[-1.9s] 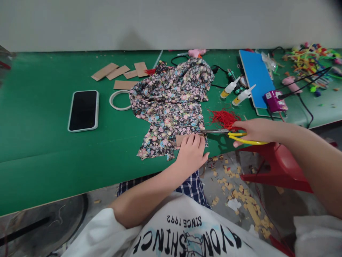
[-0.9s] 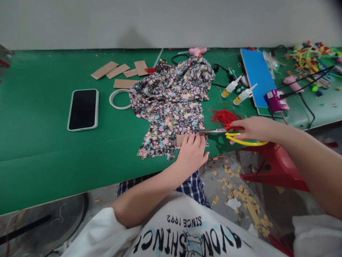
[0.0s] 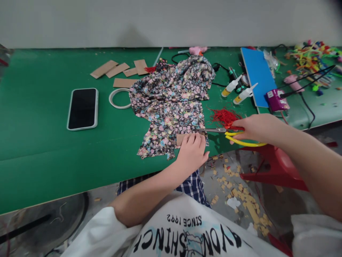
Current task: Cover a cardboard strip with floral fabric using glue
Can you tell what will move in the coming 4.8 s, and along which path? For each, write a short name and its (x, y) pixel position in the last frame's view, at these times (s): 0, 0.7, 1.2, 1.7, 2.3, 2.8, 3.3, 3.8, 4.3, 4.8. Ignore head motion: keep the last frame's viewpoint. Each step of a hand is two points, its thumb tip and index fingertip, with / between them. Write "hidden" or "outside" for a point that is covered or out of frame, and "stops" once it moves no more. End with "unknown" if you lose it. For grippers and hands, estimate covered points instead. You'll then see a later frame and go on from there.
scissors with red and yellow handles: (227, 131) (227, 132) (228, 133) (225, 132) (223, 132) (223, 132) (223, 130) (223, 129) (221, 131) (218, 131)
right hand: (230, 137)/(235, 128) (229, 147)/(229, 131) (230, 147)/(231, 132) (226, 145)/(228, 130) (225, 142)/(226, 130) (224, 138)/(225, 131) unknown

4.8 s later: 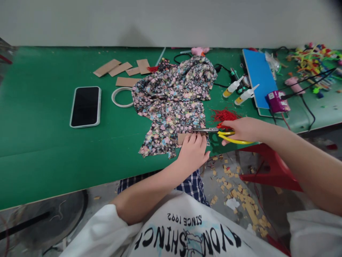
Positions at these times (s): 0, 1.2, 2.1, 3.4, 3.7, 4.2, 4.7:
right hand: (222, 142)/(222, 128) (224, 132)/(227, 125) (220, 146)/(222, 128) (215, 143)/(216, 129) (214, 136)/(219, 132) (215, 138)/(225, 130) (214, 144)/(216, 128)

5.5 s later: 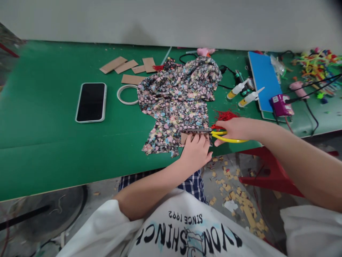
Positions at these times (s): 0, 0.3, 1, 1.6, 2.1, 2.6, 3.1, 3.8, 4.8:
scissors with red and yellow handles: (214, 131) (212, 130) (212, 130) (211, 130) (210, 130) (209, 130) (209, 130) (233, 134) (190, 94)
large floral fabric: (180, 101) (180, 101) (180, 101) (180, 101) (180, 101) (180, 101) (180, 101) (180, 101) (181, 84)
left hand: (211, 152)/(208, 137) (211, 152)/(208, 138) (211, 152)/(208, 137) (211, 152)/(208, 138) (211, 152)/(208, 139) (211, 152)/(208, 138) (211, 152)/(208, 139) (211, 153)/(209, 139) (168, 95)/(167, 94)
right hand: (214, 143)/(217, 128) (214, 135)/(216, 127) (216, 132)/(220, 126) (214, 141)/(215, 127) (212, 140)/(214, 127) (211, 133)/(215, 126) (211, 135)/(217, 130) (231, 141)/(234, 135) (193, 96)/(196, 91)

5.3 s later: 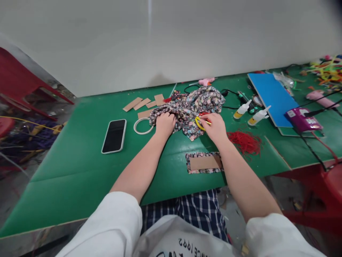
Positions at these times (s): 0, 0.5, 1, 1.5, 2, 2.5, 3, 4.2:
brown cardboard strip: (205, 163) (209, 163) (204, 162) (188, 161) (169, 145) (168, 144) (167, 143) (172, 148)
small floral fabric rectangle: (205, 170) (212, 170) (208, 169) (191, 167) (173, 149) (172, 149) (171, 148) (175, 155)
left hand: (175, 118)/(174, 118) (204, 184)/(209, 166) (198, 174)/(204, 164) (179, 167)/(187, 162) (162, 149)/(168, 145) unknown
right hand: (201, 120)/(200, 119) (189, 137)/(186, 132) (188, 148)/(182, 133) (189, 139)/(185, 141) (191, 141)/(186, 143) (191, 142)/(187, 144) (191, 141)/(187, 143) (193, 137)/(192, 133)

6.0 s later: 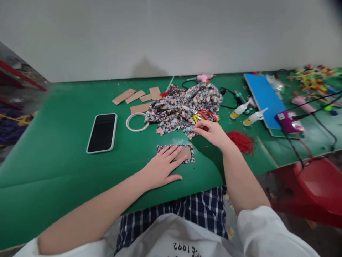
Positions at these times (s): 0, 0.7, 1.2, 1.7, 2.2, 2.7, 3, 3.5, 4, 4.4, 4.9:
small floral fabric rectangle: (184, 161) hidden hidden (177, 162) stops
white glue bottle with yellow label: (239, 110) (246, 113) (245, 107) (200, 107) (178, 90) (191, 90) (190, 89) (177, 94) (174, 98) (173, 97) (171, 95)
right hand: (197, 130)/(196, 131) (250, 111)/(258, 105) (240, 101)/(243, 101) (208, 132)/(200, 102) (212, 114)/(204, 111) (220, 118)/(222, 108) (228, 119)/(229, 112) (211, 125)/(205, 125) (209, 132)/(210, 125) (212, 133)/(213, 134) (215, 134)/(220, 123)

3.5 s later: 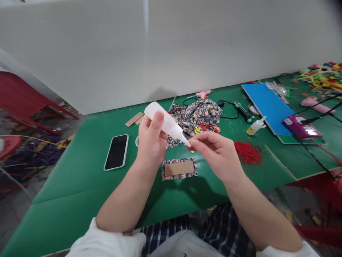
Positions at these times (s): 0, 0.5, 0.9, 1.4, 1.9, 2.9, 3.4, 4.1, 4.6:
white glue bottle with yellow label: (165, 121) (162, 124) (162, 124) (161, 122) (161, 123) (239, 120) (240, 121) (228, 123) (231, 121)
left hand: (160, 110)/(165, 113) (154, 105)/(164, 116) (153, 107)/(163, 117) (151, 106)/(162, 116) (159, 111)/(166, 114) (202, 142)/(205, 135) (200, 143)/(207, 138) (198, 139)/(203, 141) (198, 140)/(204, 138)
right hand: (193, 143)/(188, 143) (191, 149)/(189, 144) (193, 150)/(191, 151) (196, 150)/(194, 142) (190, 151)/(188, 143) (244, 114)/(232, 116) (242, 117)/(234, 117) (238, 113)/(221, 120) (248, 110)/(225, 121)

